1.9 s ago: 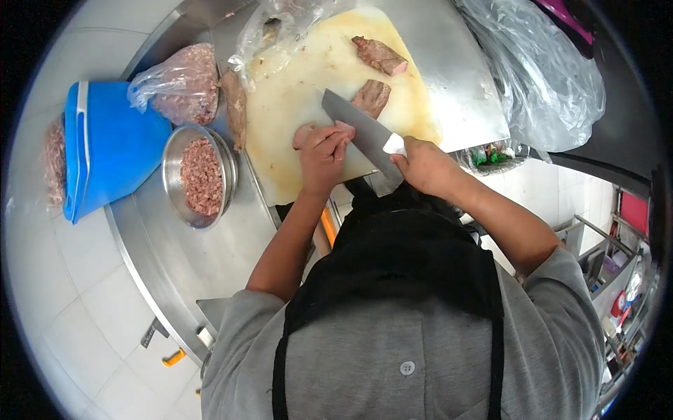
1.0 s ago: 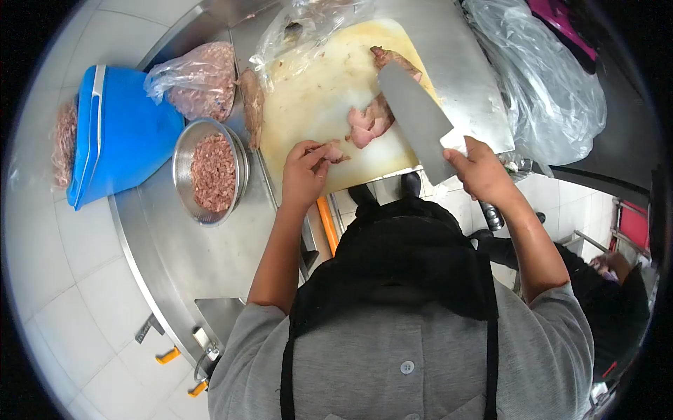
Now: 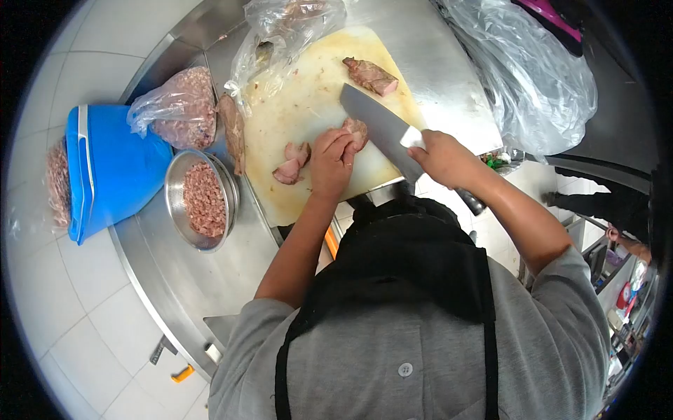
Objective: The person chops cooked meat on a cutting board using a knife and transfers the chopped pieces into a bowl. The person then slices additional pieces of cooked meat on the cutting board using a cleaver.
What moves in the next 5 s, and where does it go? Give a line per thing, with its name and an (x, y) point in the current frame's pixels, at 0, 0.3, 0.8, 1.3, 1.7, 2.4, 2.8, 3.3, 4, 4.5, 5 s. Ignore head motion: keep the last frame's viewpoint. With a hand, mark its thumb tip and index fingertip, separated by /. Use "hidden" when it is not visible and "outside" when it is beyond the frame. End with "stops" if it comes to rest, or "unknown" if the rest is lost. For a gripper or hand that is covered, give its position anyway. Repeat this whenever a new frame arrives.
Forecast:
steel cleaver: (391, 132) (375, 121) (370, 136) (419, 136) (395, 122) (393, 144) (408, 139) (405, 145) (423, 140) (383, 150) (440, 154)
browned cooked meat chunk: (353, 134) (357, 136) (370, 123) (367, 119) (362, 120) (339, 125) (348, 124) (344, 121) (341, 116) (251, 103) (361, 129)
left hand: (354, 146)/(351, 138) (353, 146)/(350, 140) (357, 141)/(349, 133) (364, 132)/(361, 123) (362, 131)/(358, 122) (342, 125)/(334, 118) (352, 127)/(340, 110) (287, 129)/(283, 116) (346, 126)/(335, 111) (255, 106)/(271, 115) (366, 144)/(361, 131)
right hand: (410, 150)/(427, 155) (393, 141)/(405, 142) (392, 156)/(403, 152) (442, 154)/(459, 161) (415, 139)/(429, 147) (424, 167)/(426, 161) (430, 163)/(443, 162) (429, 169)/(438, 166) (448, 166)/(458, 165) (407, 171)/(415, 165) (462, 180)/(473, 185)

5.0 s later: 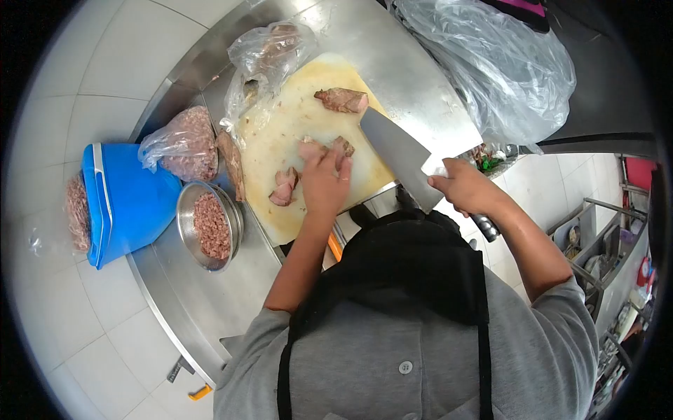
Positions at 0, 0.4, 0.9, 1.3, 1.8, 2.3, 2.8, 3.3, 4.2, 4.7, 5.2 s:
steel cleaver: (408, 159) (396, 164) (365, 148) (373, 163) (342, 160) (383, 160) (377, 160) (358, 161) (390, 164) (379, 170) (356, 154)
browned cooked meat chunk: (341, 148) (345, 153) (342, 153) (343, 154) (335, 148) (333, 145) (331, 148) (327, 153) (333, 150) (333, 150) (325, 148)
left hand: (344, 161)/(338, 150) (346, 157)/(342, 141) (345, 161)/(341, 145) (344, 160)/(342, 157) (332, 158)/(330, 157) (335, 154)/(332, 147) (331, 154)/(325, 143) (332, 155)/(329, 141) (342, 149)/(342, 142) (342, 150)/(340, 144) (336, 149)/(332, 140)
right hand: (432, 179)/(447, 183) (418, 182)/(431, 187) (381, 167)/(394, 172) (391, 182)/(405, 183) (375, 195)/(378, 187) (407, 183)/(418, 178) (400, 182)/(411, 179) (381, 182)/(392, 180) (410, 184)/(420, 185) (396, 188)/(405, 184) (378, 183)/(385, 177)

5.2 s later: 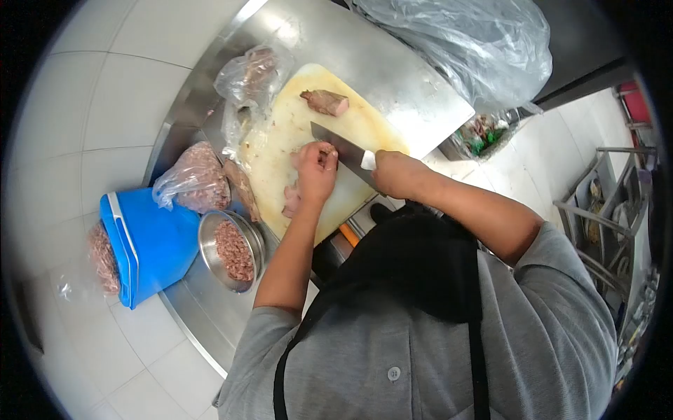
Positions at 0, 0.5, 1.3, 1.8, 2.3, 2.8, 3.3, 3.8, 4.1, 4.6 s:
steel cleaver: (351, 153) (385, 145) (363, 149) (353, 148) (356, 152) (349, 154) (334, 153) (347, 158) (340, 157) (362, 170)
browned cooked meat chunk: (324, 155) (329, 155) (343, 156) (337, 152) (336, 157) (333, 155) (336, 154) (338, 154) (339, 153) (342, 142)
left hand: (334, 154)/(328, 146) (325, 151)/(323, 132) (345, 157)/(343, 150) (343, 159)/(341, 152) (344, 160)/(339, 156) (342, 164)/(341, 159) (342, 169)/(341, 165) (343, 171)/(341, 167) (340, 171)/(340, 166) (306, 171)/(300, 160)
right hand: (378, 175)/(385, 169) (412, 161)/(424, 158) (412, 155)/(411, 148) (400, 152)/(401, 145) (401, 157)/(400, 150) (388, 161)/(391, 155) (381, 157)/(379, 152) (396, 163)/(394, 158) (386, 163)/(383, 156) (404, 179)/(412, 169)

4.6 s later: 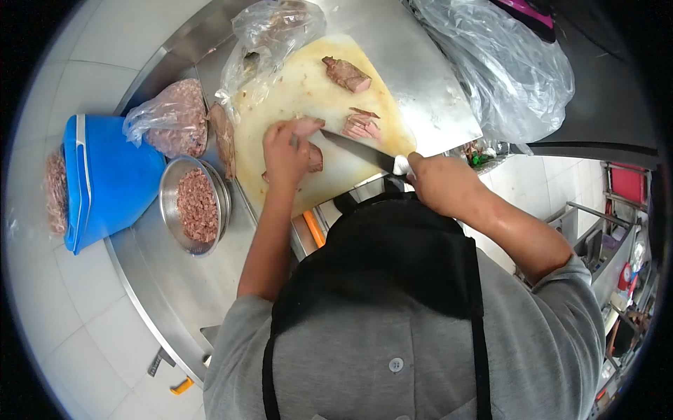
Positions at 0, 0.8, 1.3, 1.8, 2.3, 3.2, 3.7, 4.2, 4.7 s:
steel cleaver: (372, 155) (375, 140) (358, 147) (352, 149) (329, 139) (363, 144) (344, 143) (331, 138) (349, 155)
pink meat slice: (306, 127) (346, 142) (342, 140) (340, 138) (340, 138) (349, 121) stops
brown-edged meat slice: (313, 159) (313, 159) (313, 159) (313, 159) (313, 159) (324, 152) (345, 154) stops
left hand: (304, 138)/(302, 125) (344, 152)/(343, 145) (338, 154)/(338, 146) (338, 158)/(342, 151) (340, 156)/(340, 152) (327, 166)/(318, 145) (342, 159)/(341, 154) (340, 160)/(336, 156) (330, 160)/(331, 155)
right hand: (413, 177)/(422, 170) (417, 166)/(425, 158) (406, 165)/(404, 159) (399, 172)/(397, 164) (371, 155)/(375, 150) (403, 167)/(405, 162) (392, 166)/(392, 159) (383, 160)/(384, 154) (385, 174)/(394, 163)

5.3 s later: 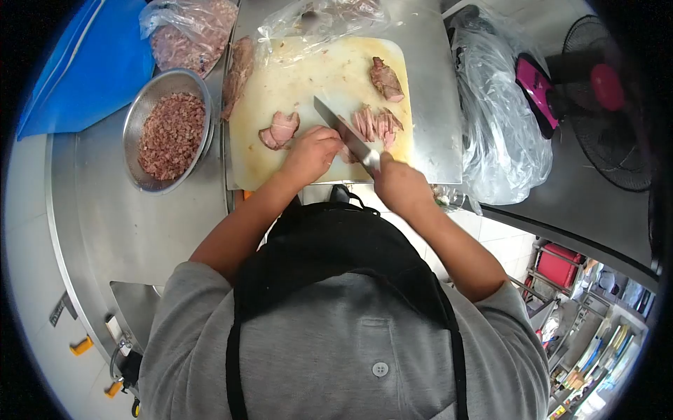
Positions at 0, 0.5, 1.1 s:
steel cleaver: (351, 138) (350, 137) (353, 170)
brown-edged meat slice: (346, 150) (343, 147) (341, 133)
left hand: (334, 150)/(338, 147) (332, 153)/(336, 149) (289, 146)/(282, 115)
right hand: (382, 171)/(386, 168) (380, 167)/(387, 162) (382, 199)/(392, 195)

